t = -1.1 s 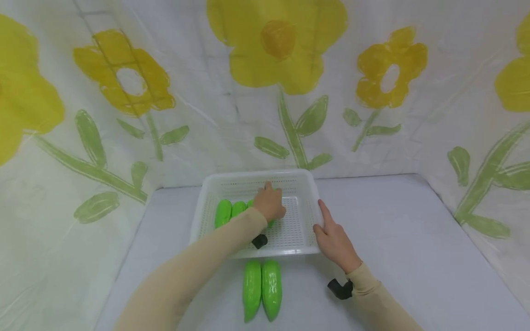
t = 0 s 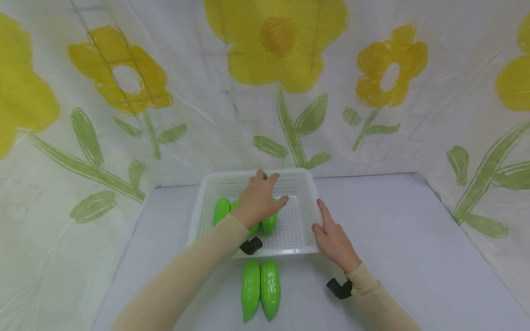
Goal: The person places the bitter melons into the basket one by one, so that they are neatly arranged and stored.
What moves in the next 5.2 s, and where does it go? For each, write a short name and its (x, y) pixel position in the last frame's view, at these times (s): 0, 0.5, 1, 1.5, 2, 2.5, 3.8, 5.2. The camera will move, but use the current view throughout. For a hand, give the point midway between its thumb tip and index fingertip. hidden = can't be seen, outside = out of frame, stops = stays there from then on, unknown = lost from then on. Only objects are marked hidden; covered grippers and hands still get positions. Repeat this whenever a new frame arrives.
green bitter melon: (250, 289) (250, 289) (250, 289) (250, 289) (249, 288) (251, 286) (255, 295) (271, 209)
left hand: (279, 187) (244, 219) (240, 271) (245, 283) (254, 280) (256, 275) (263, 290) (277, 190)

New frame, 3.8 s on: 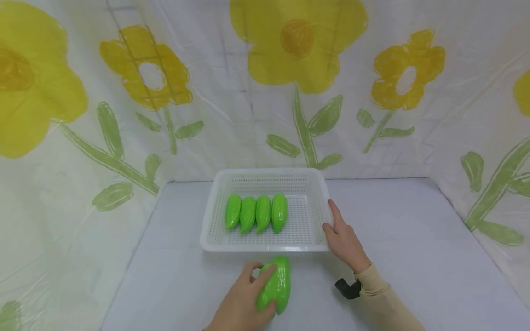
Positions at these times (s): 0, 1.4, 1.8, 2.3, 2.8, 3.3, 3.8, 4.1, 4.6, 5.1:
green bitter melon: (267, 288) (288, 205) (296, 202) (299, 208) (296, 215) stops
left hand: (274, 284) (289, 188) (297, 189) (299, 199) (296, 206) (300, 200) (298, 185) (293, 208) (280, 266) (287, 282)

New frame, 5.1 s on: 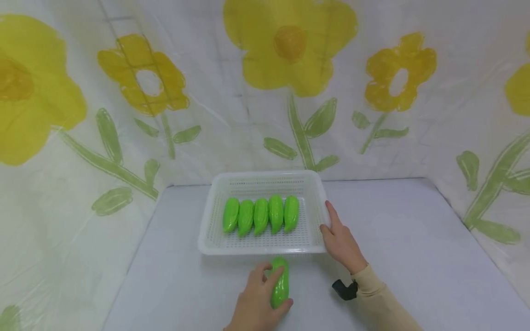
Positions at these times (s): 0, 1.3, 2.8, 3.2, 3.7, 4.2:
green bitter melon: (280, 284) (281, 281) (273, 260) (274, 229) (298, 203) (305, 209)
left hand: (285, 283) (284, 274) (277, 245) (278, 217) (304, 188) (310, 198)

